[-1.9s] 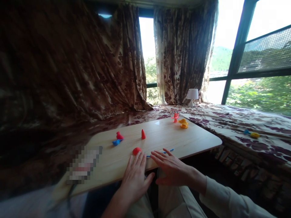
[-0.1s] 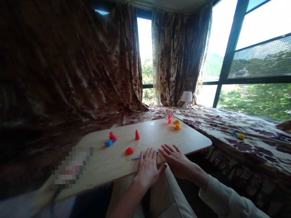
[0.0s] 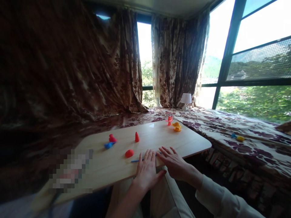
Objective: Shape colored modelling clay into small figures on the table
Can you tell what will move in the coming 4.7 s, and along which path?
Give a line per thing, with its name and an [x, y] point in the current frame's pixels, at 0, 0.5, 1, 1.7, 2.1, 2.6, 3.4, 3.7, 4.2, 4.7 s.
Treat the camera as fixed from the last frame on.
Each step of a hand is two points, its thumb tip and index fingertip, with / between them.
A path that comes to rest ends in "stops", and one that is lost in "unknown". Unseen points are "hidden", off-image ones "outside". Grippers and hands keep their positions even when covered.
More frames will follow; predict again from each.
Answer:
long blue clay strip: [154, 156] [153, 159] [152, 157] [151, 157] [151, 158] [150, 159] [149, 160] [149, 161] [153, 155] hidden
left hand: [165, 169]/[155, 152] [161, 173]/[156, 156] [156, 173]/[150, 157] [153, 172]/[149, 157] [152, 173]/[149, 157] [153, 172]/[149, 157] [151, 173]/[147, 158] [149, 170]/[146, 157] [140, 161]/[142, 164] [138, 146]/[139, 148]
right hand: [171, 171]/[157, 153] [167, 170]/[156, 157] [162, 170]/[152, 158] [168, 171]/[155, 157] [167, 170]/[154, 155] [163, 173]/[151, 158] [163, 171]/[152, 158] [163, 170]/[152, 158] [167, 154]/[160, 149] unknown

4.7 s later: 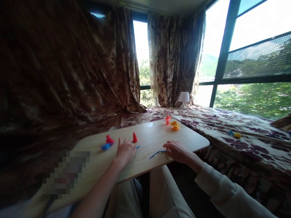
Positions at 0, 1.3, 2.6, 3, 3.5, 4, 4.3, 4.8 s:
left hand: [135, 145]/[136, 148] [157, 162]/[156, 153] [158, 165]/[157, 154] [159, 170]/[155, 152] [158, 169]/[154, 152] [159, 171]/[154, 152] [158, 171]/[155, 153] [155, 168]/[155, 154]

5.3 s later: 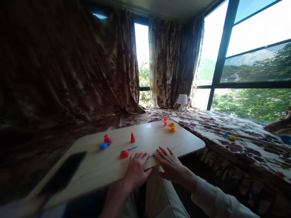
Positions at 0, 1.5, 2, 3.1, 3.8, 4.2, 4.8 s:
long blue clay strip: [151, 156] [154, 157] [154, 153] [159, 156] [155, 155] [155, 154] [145, 157]
left hand: [151, 169]/[152, 155] [151, 170]/[152, 156] [151, 170]/[151, 153] [151, 170]/[153, 156] [144, 156]/[146, 155] [146, 155]/[148, 157] [124, 148]/[123, 145]
right hand: [160, 174]/[153, 154] [170, 166]/[159, 153] [169, 165]/[159, 153] [180, 163]/[167, 151] [167, 156]/[166, 157] [162, 152]/[161, 148] [146, 156]/[145, 151]

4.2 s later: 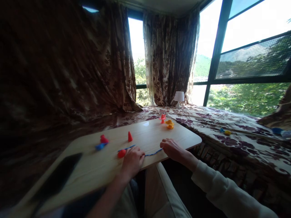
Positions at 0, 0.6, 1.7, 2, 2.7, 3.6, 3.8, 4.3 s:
long blue clay strip: [153, 153] [143, 156] [136, 147] hidden hidden hidden hidden hidden
left hand: [144, 155]/[146, 157] [121, 149]/[120, 145] [120, 143]/[123, 144] [118, 143]/[121, 143] [122, 148]/[122, 147] [130, 148]/[130, 147] [128, 148]/[129, 147] [127, 147]/[129, 147]
right hand: [160, 151]/[159, 147] [143, 155]/[143, 151] [136, 149]/[136, 146] [133, 151]/[134, 146] [133, 152]/[134, 147] [130, 149]/[129, 152] [129, 149]/[129, 147] [129, 148]/[127, 149]

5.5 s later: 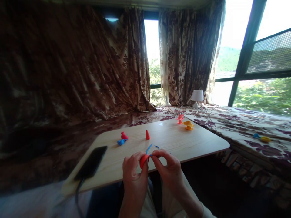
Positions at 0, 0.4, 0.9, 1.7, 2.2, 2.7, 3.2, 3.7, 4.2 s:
red clay dome: [144, 161] [144, 162] [145, 162] [148, 162] [146, 162] [148, 160] [148, 161] [148, 158] [138, 151]
left hand: [146, 160]/[146, 155] [146, 162]/[147, 156] [147, 162]/[149, 157] [148, 164]/[152, 155] [148, 162]/[146, 154] [147, 163]/[150, 157] [146, 163]/[149, 158] [148, 160]/[143, 149] [141, 153]/[138, 147]

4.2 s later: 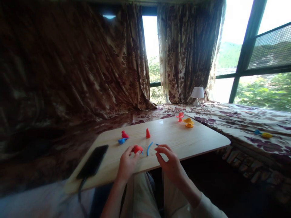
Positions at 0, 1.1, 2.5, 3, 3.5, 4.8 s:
red clay dome: [138, 150] [141, 158] [142, 159] [143, 159] [141, 161] [141, 163]
long blue clay strip: [157, 145] [160, 150] [153, 153] [153, 153] [155, 152] hidden
left hand: [142, 151]/[139, 146] [139, 159]/[140, 154] [140, 147]/[144, 150] [144, 146]/[144, 151] [141, 149]/[142, 152] [137, 155]/[137, 153]
right hand: [158, 154]/[154, 152] [156, 144]/[156, 147] [147, 148]/[143, 148] [144, 147]/[145, 148] [150, 141]/[148, 140] [144, 155]/[144, 157]

